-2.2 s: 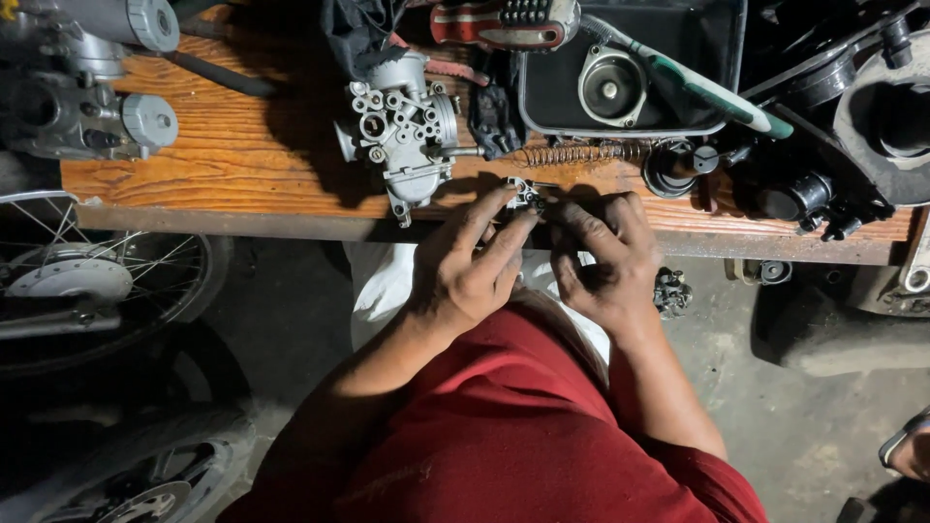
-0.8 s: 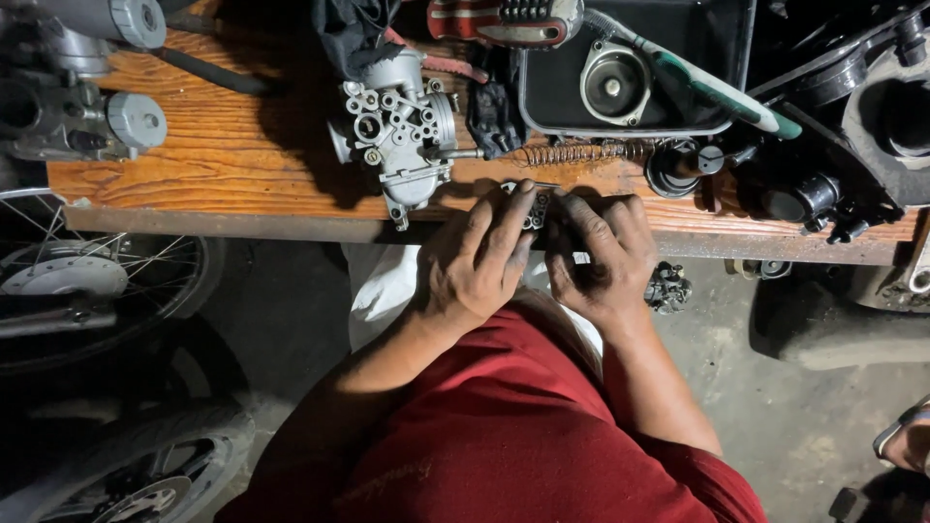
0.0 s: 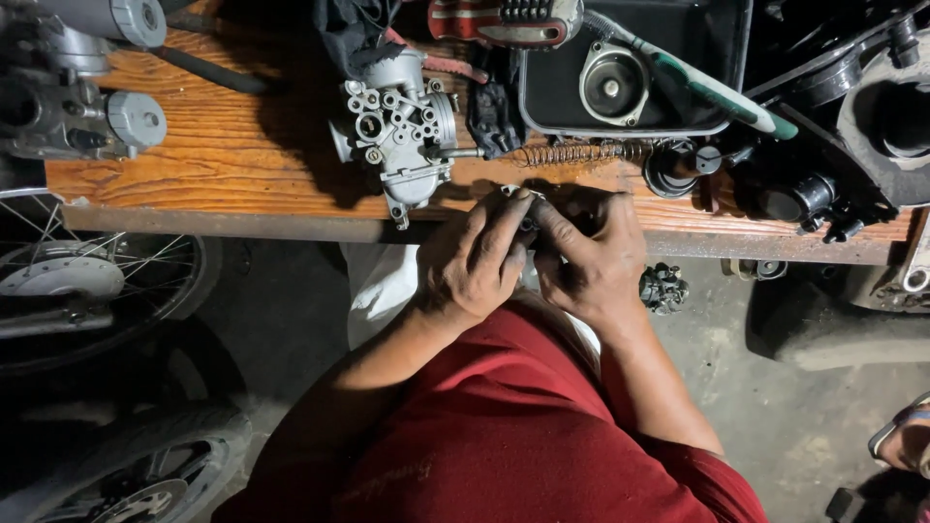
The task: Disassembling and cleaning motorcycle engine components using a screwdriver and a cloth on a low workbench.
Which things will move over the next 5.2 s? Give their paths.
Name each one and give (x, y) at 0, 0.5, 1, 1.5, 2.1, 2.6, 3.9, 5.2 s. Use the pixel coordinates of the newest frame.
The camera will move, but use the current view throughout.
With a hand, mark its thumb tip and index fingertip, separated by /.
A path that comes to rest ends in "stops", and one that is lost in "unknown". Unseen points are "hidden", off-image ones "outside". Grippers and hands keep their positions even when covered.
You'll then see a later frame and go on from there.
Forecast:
small metal carburetor part: (526, 211) (529, 206) (532, 209) (533, 205) (541, 208) (542, 216) (474, 227) hidden
left hand: (522, 232)/(533, 192) (529, 230)/(534, 192) (531, 234)/(534, 194) (531, 230)/(542, 194) (536, 227)/(541, 175) (544, 230)/(542, 180) (461, 232)/(464, 190) (381, 159)/(391, 143)
right hand: (551, 229)/(532, 205) (551, 257)/(543, 225) (562, 245)/(564, 194) (547, 244)/(572, 177) (542, 235)/(569, 171) (553, 243)/(576, 184) (515, 233)/(509, 185) (558, 161)/(568, 125)

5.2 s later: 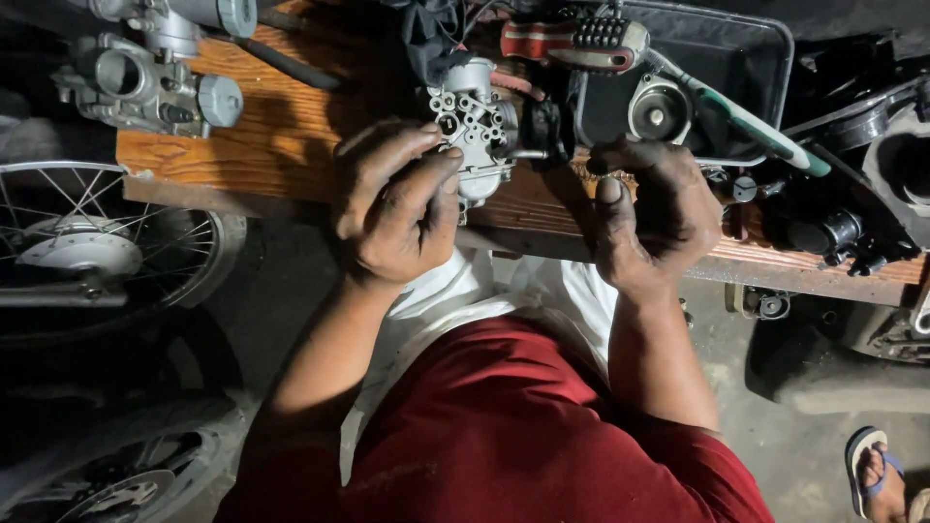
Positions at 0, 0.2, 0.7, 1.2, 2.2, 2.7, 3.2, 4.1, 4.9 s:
left hand: (453, 165)/(466, 152) (449, 166)/(466, 152) (449, 169)/(463, 159) (467, 175)/(453, 125) (468, 196)/(444, 95) (493, 189)/(467, 96) (509, 191)/(477, 103) (499, 205)/(475, 118) (500, 214)/(475, 117)
right hand: (607, 182)/(615, 152) (605, 186)/(609, 159) (593, 194)/(596, 168) (585, 194)/(591, 165) (563, 203)/(564, 171) (583, 210)/(586, 179) (585, 204)/(588, 180) (585, 203)/(586, 180) (586, 203)/(578, 184)

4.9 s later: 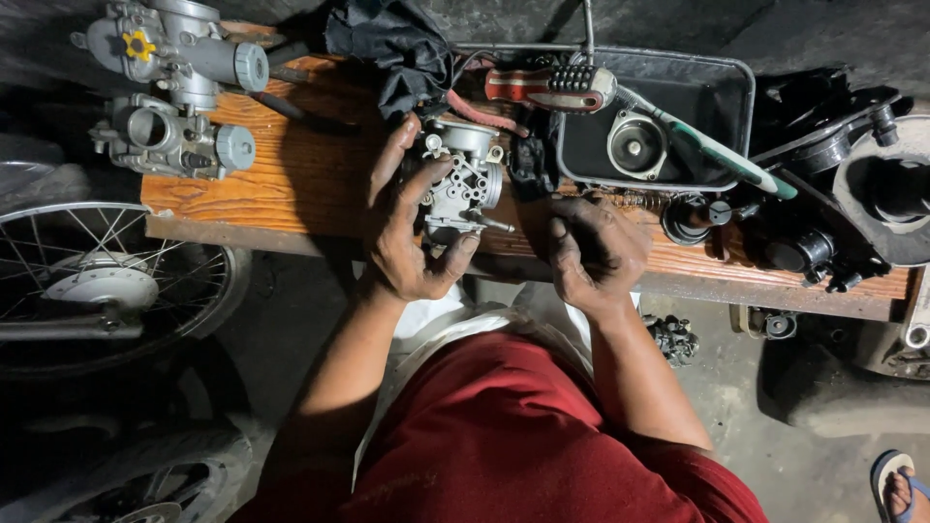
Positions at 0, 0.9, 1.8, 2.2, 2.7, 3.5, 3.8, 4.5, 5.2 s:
silver carburetor body: (459, 180) (459, 183) (462, 182) (463, 180) (462, 181) (460, 179) (454, 192) (425, 206) (434, 215)
left hand: (486, 239)/(461, 156) (482, 246)/(459, 158) (482, 245)/(462, 160) (480, 244)/(461, 163) (484, 233)/(457, 165) (474, 222)/(446, 155) (501, 246)/(437, 179) (469, 254)/(390, 209) (446, 254)/(421, 213)
right hand: (563, 228)/(556, 211) (559, 228)/(552, 212) (564, 231)/(561, 214) (564, 228)/(562, 212) (586, 225)/(585, 213) (669, 175)/(684, 129) (624, 200)/(637, 144) (531, 235)/(534, 199) (489, 256)/(495, 209)

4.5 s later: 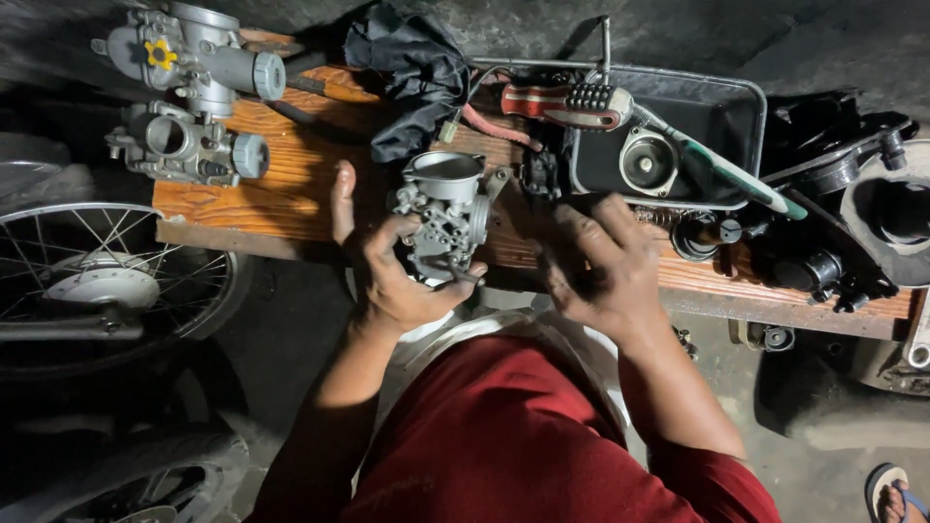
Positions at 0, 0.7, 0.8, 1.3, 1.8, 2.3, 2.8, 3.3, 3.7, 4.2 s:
silver carburetor body: (442, 218) (448, 225) (451, 225) (463, 214) (463, 214) (460, 214) (487, 206) (491, 194) (472, 192) (469, 181)
large black cloth: (410, 78) (410, 78) (410, 78) (410, 78) (402, 74) (392, 92) stops
left hand: (483, 266)/(408, 221) (458, 264)/(435, 223) (454, 268)/(439, 224) (447, 284)/(446, 150) (421, 214)/(376, 89) (318, 138)/(268, 85) (523, 221)/(500, 121) (508, 202)/(496, 130) (489, 224)/(480, 144) (493, 201)/(472, 145)
right hand: (548, 251)/(552, 216) (504, 269)/(511, 223) (509, 271)/(515, 227) (523, 271)/(531, 215) (484, 258)/(522, 182) (490, 254)/(520, 190) (533, 266)/(555, 225) (557, 256)/(634, 211) (550, 265)/(594, 220) (566, 263)/(601, 236)

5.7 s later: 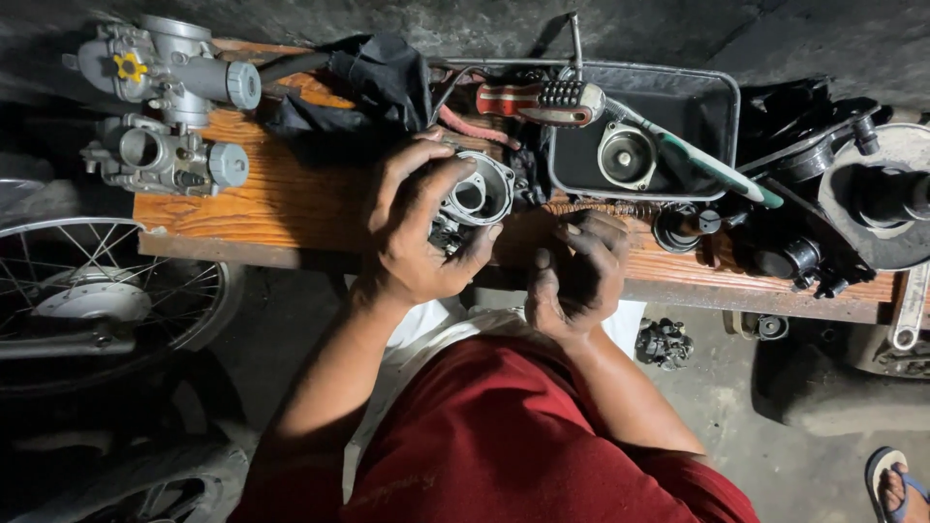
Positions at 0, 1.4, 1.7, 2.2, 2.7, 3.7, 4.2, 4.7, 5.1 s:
silver carburetor body: (465, 200) (464, 206) (461, 199) (428, 182) (428, 183) (421, 182) (417, 183) (422, 181) (426, 181)
left hand: (499, 217)/(477, 165) (492, 228)/(464, 174) (489, 224)/(456, 170) (460, 205)/(413, 158) (459, 204)/(411, 156) (403, 213)/(406, 137) (390, 203)/(400, 133) (399, 201)/(401, 131) (411, 197)/(402, 136)
right hand: (544, 258)/(569, 237) (550, 266)/(555, 229) (550, 256)/(561, 226) (528, 222)/(530, 185) (536, 223)/(533, 193) (492, 193)/(496, 167) (498, 216)/(511, 171) (488, 217)/(501, 177) (489, 235)/(492, 205)

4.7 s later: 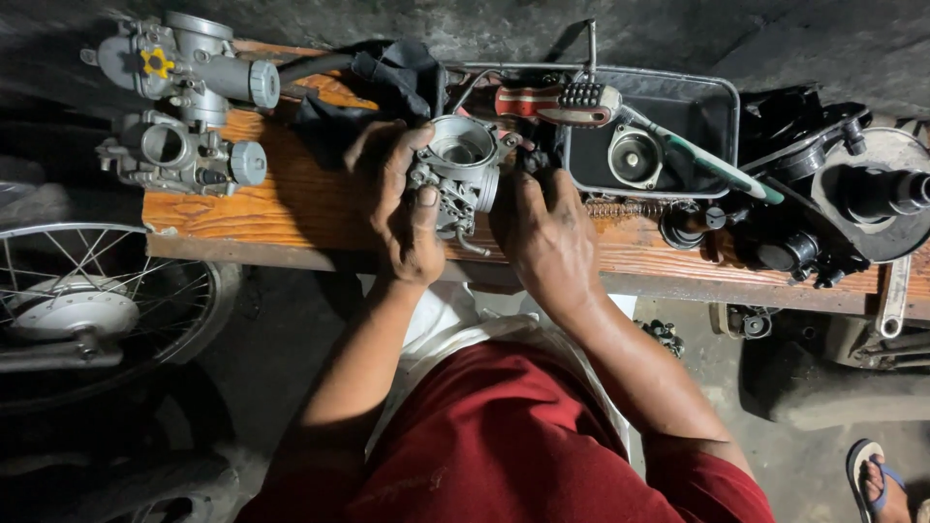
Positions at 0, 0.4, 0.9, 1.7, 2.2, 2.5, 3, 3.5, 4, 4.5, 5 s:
silver carburetor body: (458, 171) (459, 172) (466, 171) (475, 174) (476, 174) (477, 175) (479, 173) (477, 171) (480, 170) (481, 176) (483, 177)
left hand: (437, 190)/(439, 122) (445, 188)/(437, 128) (469, 195)/(443, 140) (484, 210)/(459, 147) (484, 205)/(461, 145) (482, 205)/(462, 145) (483, 206)/(464, 145) (481, 203)/(461, 143) (485, 205)/(460, 142) (487, 212)/(471, 150) (486, 215)/(470, 153)
right hand: (504, 214)/(518, 174) (509, 229)/(512, 200) (519, 233)/(520, 211) (528, 228)/(531, 214) (587, 194)/(600, 179) (600, 166)/(610, 155) (594, 159)/(596, 150) (593, 159)/(597, 140) (700, 159)/(702, 120) (592, 245)/(599, 221) (585, 253)/(599, 234)

